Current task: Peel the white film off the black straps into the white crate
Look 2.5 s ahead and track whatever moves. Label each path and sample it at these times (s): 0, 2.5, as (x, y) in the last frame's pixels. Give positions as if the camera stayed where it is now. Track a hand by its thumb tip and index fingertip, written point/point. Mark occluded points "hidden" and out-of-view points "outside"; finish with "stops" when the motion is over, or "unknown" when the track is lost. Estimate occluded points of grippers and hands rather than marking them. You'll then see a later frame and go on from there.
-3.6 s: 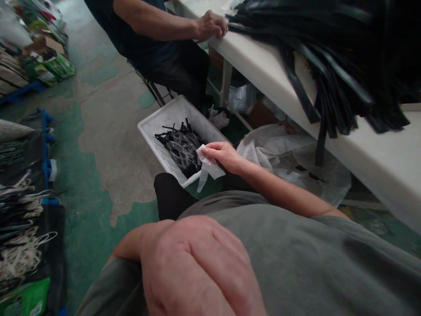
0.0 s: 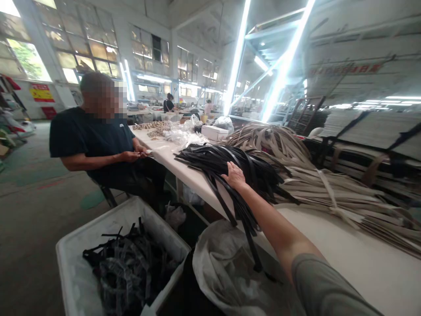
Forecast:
right hand: (224, 176)/(228, 164) (140, 59)/(192, 79)

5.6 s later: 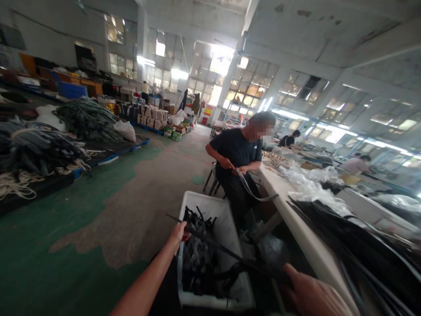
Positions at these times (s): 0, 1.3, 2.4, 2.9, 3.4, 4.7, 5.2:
bunch of black straps: (230, 255) outside outside outside (280, 315) outside outside
left hand: (189, 217)/(189, 228) (247, 272)/(248, 278) outside unknown

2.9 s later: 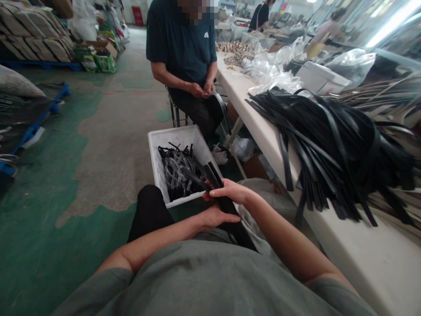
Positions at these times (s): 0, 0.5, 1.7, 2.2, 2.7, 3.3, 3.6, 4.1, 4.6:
bunch of black straps: (225, 200) (227, 189) (259, 202) (237, 193) (220, 185) (221, 183) (212, 176) (222, 191) (205, 195)
translucent white film sleeve: hidden hidden (201, 202) hidden hidden (207, 189) (202, 191) (171, 160) (176, 169)
right hand: (211, 195)/(206, 189) (215, 194)/(216, 191) (252, 195)/(248, 194) unknown

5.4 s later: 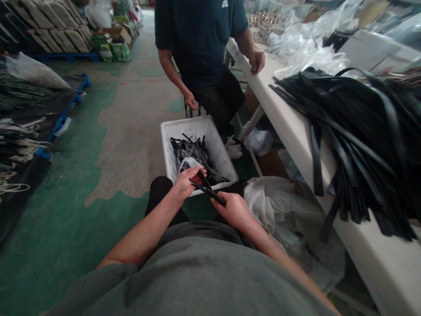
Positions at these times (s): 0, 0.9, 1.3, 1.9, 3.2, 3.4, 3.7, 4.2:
bunch of black straps: (214, 193) (225, 194) (225, 190) (230, 192) (233, 190) (231, 186) (242, 199) (249, 218)
translucent white film sleeve: (189, 166) (186, 162) (193, 167) (192, 177) (210, 179) (214, 178) (219, 179) (200, 186)
single black strap: hidden hidden hidden hidden (217, 183) (217, 176) (220, 178) (199, 184)
left hand: (199, 165)/(201, 168) (207, 181)/(205, 179) (210, 184)/(206, 184) (214, 187)/(211, 187) (221, 186)/(218, 186) (225, 194)/(228, 190) (202, 159)/(214, 159) (182, 133)/(182, 129)
right hand: (214, 199)/(218, 206) (220, 200)/(221, 205) (221, 197)/(223, 203) (228, 197)/(230, 204) (226, 192)/(222, 182) (225, 189)/(219, 188) (236, 203)/(229, 200) (238, 221)/(232, 218)

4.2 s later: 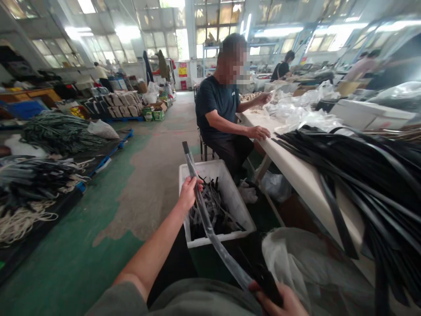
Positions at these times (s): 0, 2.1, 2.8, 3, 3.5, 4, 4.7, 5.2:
bunch of black straps: (266, 281) (256, 243) outside outside outside (248, 262) (230, 201) (232, 200)
translucent white film sleeve: hidden hidden hidden hidden hidden (273, 258) (216, 228) (216, 224)
right hand: (253, 282)/(247, 279) (247, 247)/(243, 242) outside outside (320, 310)/outside (249, 267)/(245, 268) (217, 206)/(217, 211) (221, 205)/(218, 208)

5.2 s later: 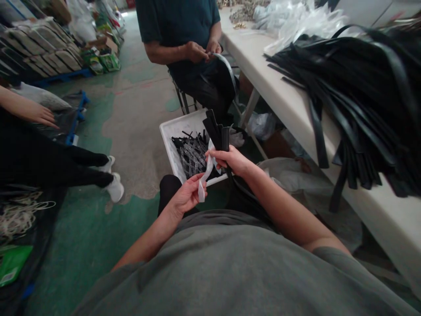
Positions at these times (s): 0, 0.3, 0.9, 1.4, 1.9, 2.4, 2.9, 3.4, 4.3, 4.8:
bunch of black straps: (220, 145) (220, 142) (213, 145) (217, 159) (216, 173) (230, 175) (225, 180) (222, 172) (225, 165) (222, 166)
translucent white film sleeve: (207, 171) (213, 177) (215, 174) (195, 169) (192, 157) (186, 158) (188, 160) (202, 166) (194, 152) (201, 160)
left hand: (202, 180)/(205, 175) (213, 192)/(214, 187) (222, 194)/(225, 193) (199, 171)/(198, 173) (200, 163)/(197, 163) (194, 159)/(192, 162) (198, 162)/(196, 165) (213, 174)/(211, 176) (215, 169)/(209, 170) (212, 165)/(209, 165)
right hand: (209, 152)/(207, 157) (210, 152)/(208, 155) (206, 154)/(204, 156) (208, 165)/(208, 172) (207, 183)/(208, 189) (218, 179)/(222, 187) (220, 185)/(223, 190) (213, 177)/(216, 182) (219, 173)/(216, 160) (219, 171)/(213, 158)

